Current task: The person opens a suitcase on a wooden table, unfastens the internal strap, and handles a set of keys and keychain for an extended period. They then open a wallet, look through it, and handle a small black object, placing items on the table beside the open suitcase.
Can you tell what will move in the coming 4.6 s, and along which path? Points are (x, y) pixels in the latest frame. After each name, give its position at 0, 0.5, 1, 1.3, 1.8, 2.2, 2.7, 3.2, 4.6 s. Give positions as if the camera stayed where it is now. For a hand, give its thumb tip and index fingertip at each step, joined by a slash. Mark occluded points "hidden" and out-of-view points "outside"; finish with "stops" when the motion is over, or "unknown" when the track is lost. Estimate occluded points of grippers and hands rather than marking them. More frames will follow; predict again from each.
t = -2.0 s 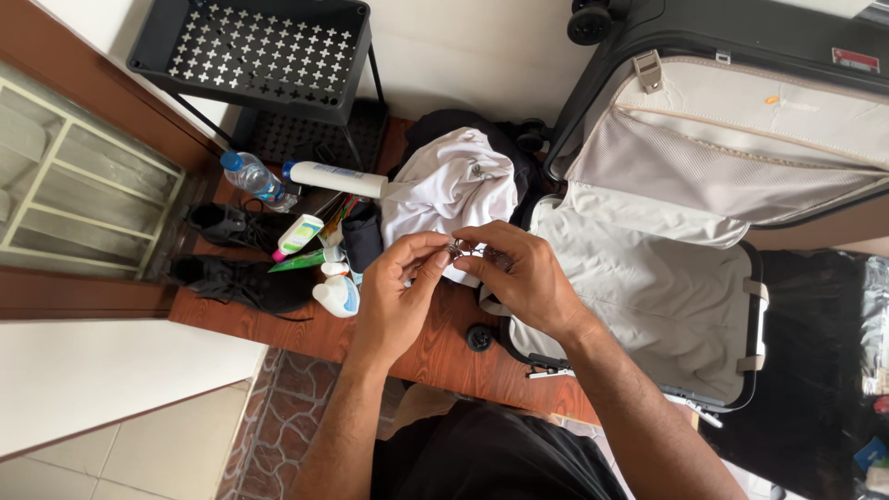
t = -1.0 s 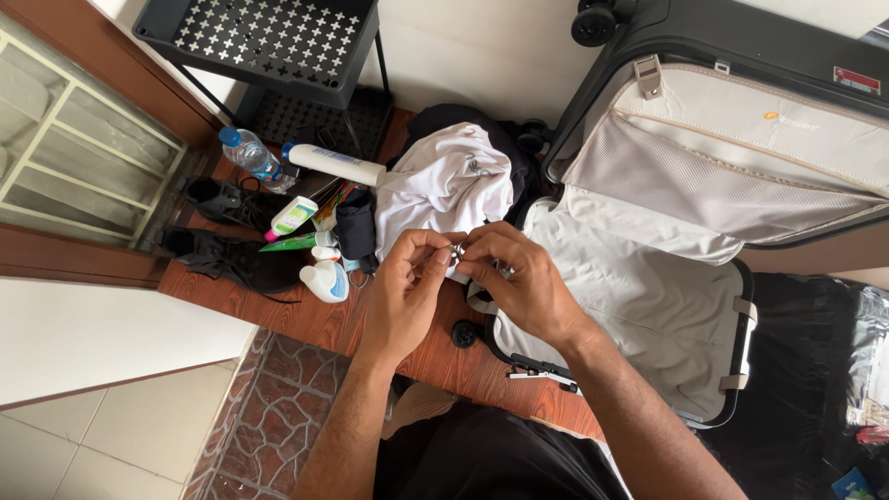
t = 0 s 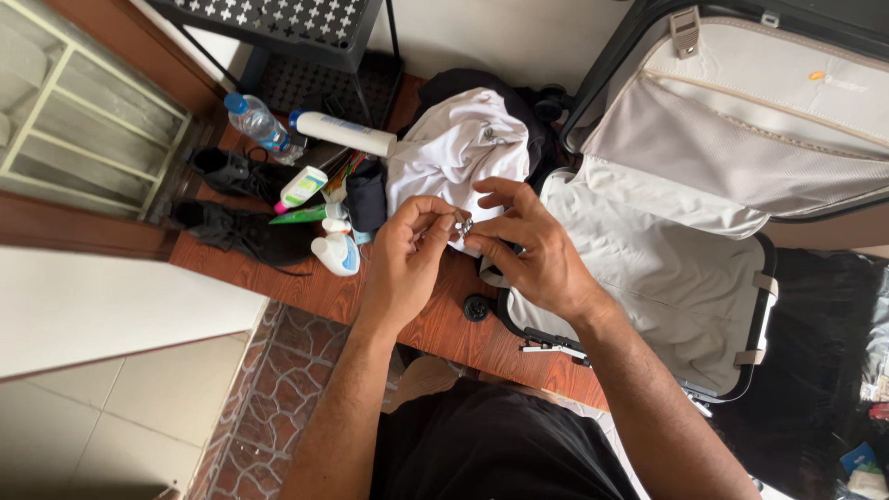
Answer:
metal keys with keychain: (463, 226) (467, 228) (459, 230) (445, 237) (438, 242) (446, 240) (478, 264) (463, 255) (451, 302)
left hand: (449, 217)/(456, 212) (460, 226)/(460, 213) (454, 234)/(457, 218) (440, 244)/(444, 220) (430, 241)/(431, 220) (438, 240)/(437, 218) (420, 236)/(426, 215) (463, 267)/(460, 253) (459, 310)/(450, 288)
right hand: (468, 247)/(466, 239) (478, 237)/(475, 229) (468, 245)/(467, 238) (447, 249)/(451, 245) (446, 256)/(443, 247) (456, 256)/(452, 249) (479, 256)/(464, 247) (478, 254)/(469, 240) (462, 291)/(459, 279)

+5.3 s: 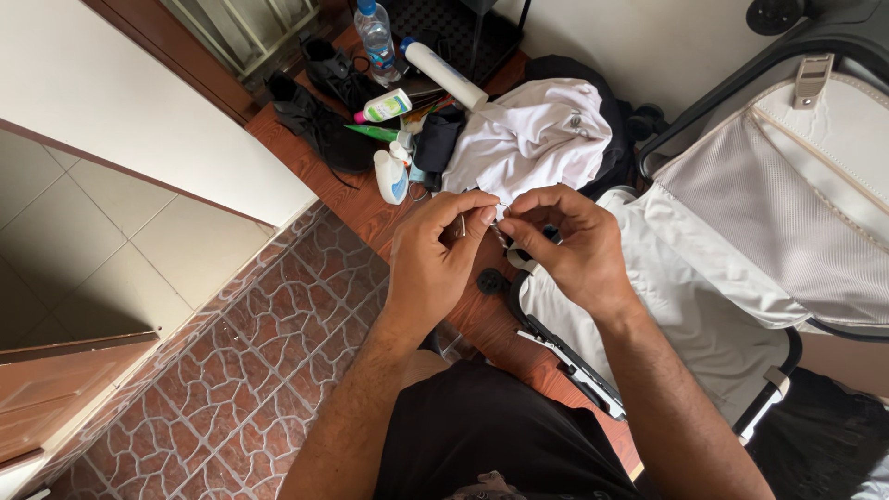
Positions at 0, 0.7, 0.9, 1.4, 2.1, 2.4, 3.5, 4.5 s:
metal keys with keychain: (497, 217) (511, 212) (513, 211) (503, 204) stops
left hand: (494, 211)/(493, 200) (513, 222)/(510, 208) (519, 228)/(516, 203) (491, 215)/(502, 167) (498, 211)/(500, 183) (496, 215)/(499, 194) (503, 212)/(508, 191) (498, 204)/(508, 187)
right hand: (510, 226)/(515, 208) (520, 214)/(525, 202) (524, 212)/(530, 202) (523, 206)/(532, 196) (511, 207)/(523, 194) (512, 209)/(520, 192) (524, 212)/(521, 203) (507, 226)/(508, 228)

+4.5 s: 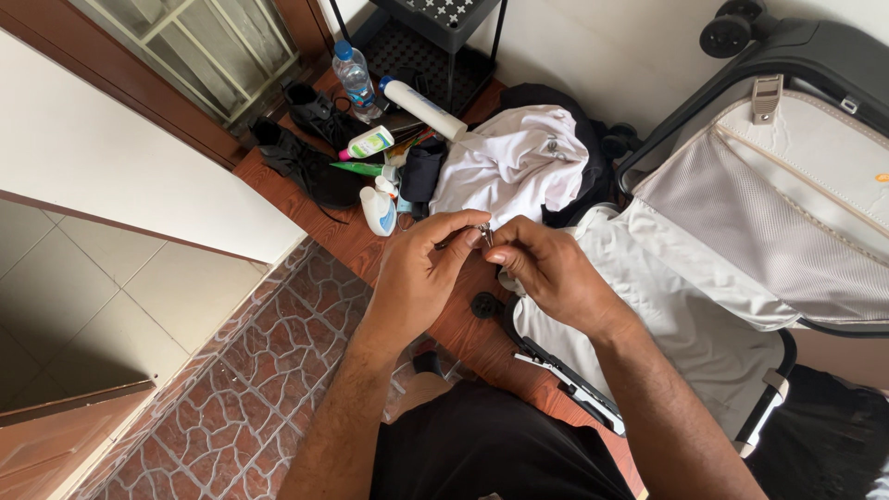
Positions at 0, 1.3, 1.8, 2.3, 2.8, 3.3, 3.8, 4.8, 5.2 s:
left hand: (478, 235)/(487, 218) (480, 236)/(483, 222) (478, 233)/(484, 220) (481, 225)/(484, 216) (481, 230)/(482, 216) (486, 230)/(488, 218) (483, 229)/(484, 215) (487, 231)/(494, 223) (457, 224)/(462, 213)
right hand: (490, 254)/(492, 255) (498, 245)/(494, 245) (504, 255)/(491, 247) (492, 254)/(494, 245) (501, 254)/(496, 241) (494, 248)/(492, 239) (497, 261)/(495, 251) (509, 239)/(494, 245) (514, 257)/(509, 225)

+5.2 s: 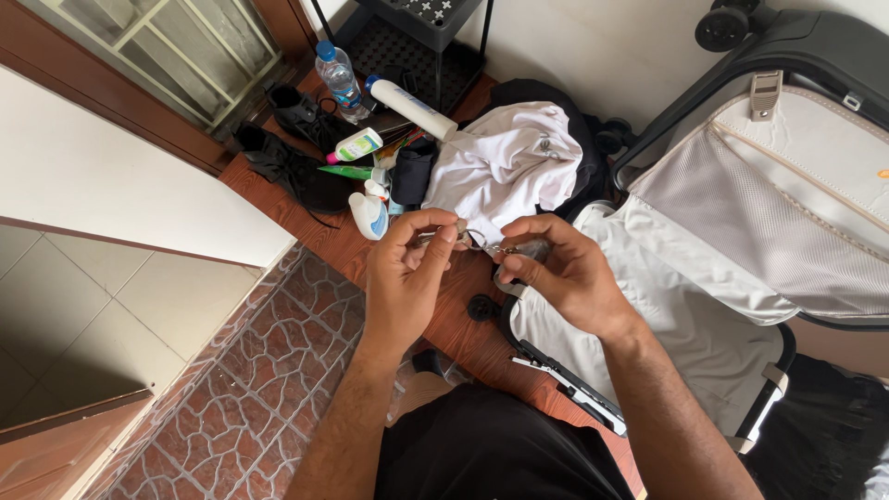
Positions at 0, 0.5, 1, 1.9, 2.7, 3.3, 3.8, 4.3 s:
metal keys with keychain: (483, 246) (500, 249) (479, 253) (442, 246) (435, 235) (444, 232) (437, 231) (427, 229)
left hand: (452, 234)/(457, 222) (466, 261)/(481, 251) (467, 265)/(460, 254) (431, 261)/(432, 249) (429, 252)/(429, 237) (437, 247)/(436, 233) (429, 247)/(427, 234) (422, 238)/(418, 223)
right hand: (511, 265)/(505, 232) (525, 255)/(513, 229) (505, 260)/(504, 246) (449, 246)/(449, 236) (441, 224)/(440, 220) (449, 220)/(451, 215) (445, 222)/(443, 218) (433, 230)/(430, 221)

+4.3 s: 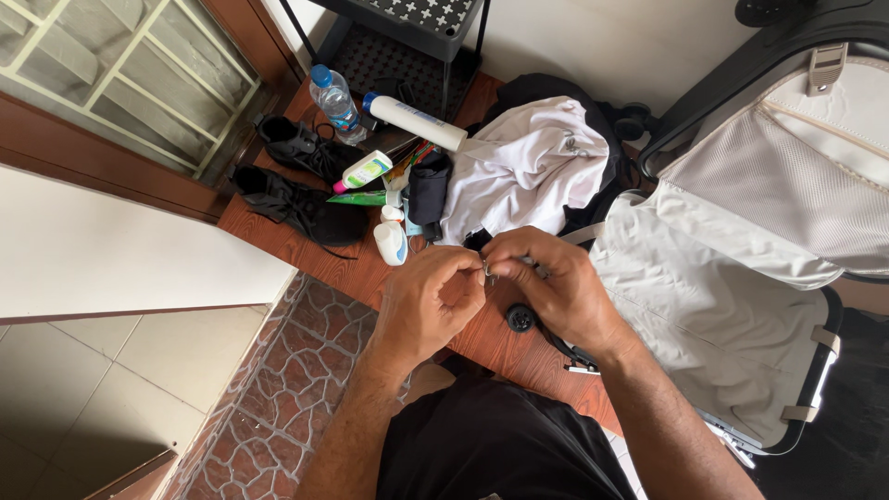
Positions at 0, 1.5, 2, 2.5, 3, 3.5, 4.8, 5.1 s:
metal keys with keychain: (486, 268) (480, 254) (528, 267) (555, 283) (684, 256) (876, 169) hidden hidden
left hand: (482, 278)/(476, 263) (465, 264)/(462, 252) (515, 272)/(504, 243) (553, 281)/(550, 262) (616, 278)/(609, 247) (657, 270)/(650, 237) (690, 277)/(681, 241) (607, 274)/(602, 247)
right hand: (494, 269)/(487, 258) (495, 258)/(490, 244) (546, 265)/(536, 252) (567, 288)/(559, 267) (709, 256)/(699, 247) outside (847, 190)/(865, 166) (715, 237)/(717, 213)

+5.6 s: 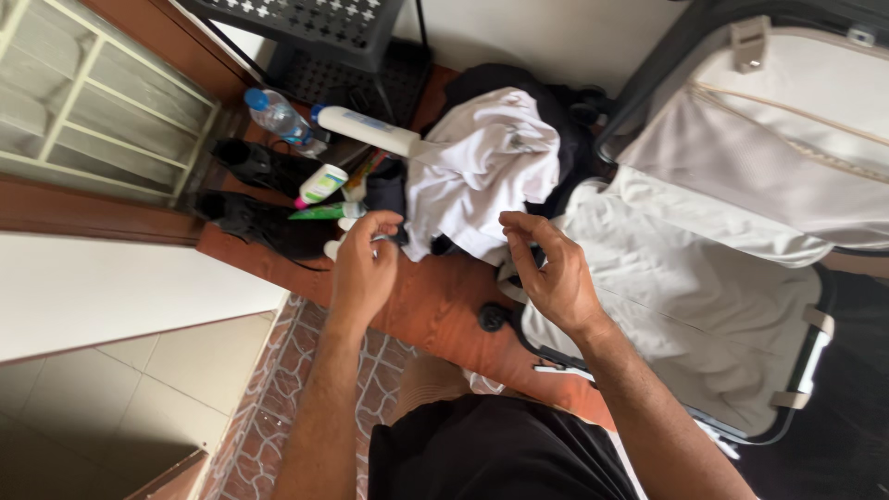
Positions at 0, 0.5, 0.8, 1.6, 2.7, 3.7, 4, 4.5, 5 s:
black wallet: (344, 154) (344, 154) (344, 154) (338, 153) (378, 213) (412, 265) (416, 287) (435, 299) (422, 302)
left hand: (390, 235)/(395, 218) (346, 192)/(334, 163) (344, 176)/(336, 165) (322, 177)/(330, 154) (381, 257)/(371, 211) (369, 268)/(367, 242) (423, 275)/(377, 249) (416, 281)/(385, 247) (440, 294)/(387, 250)
right hand: (512, 236)/(507, 216) (441, 215)/(441, 195) (437, 210)/(438, 193) (401, 189)/(399, 170) (398, 273)/(402, 206) (495, 324)/(449, 290) (502, 332)/(452, 309) (475, 332)/(465, 288) (481, 341)/(438, 315)

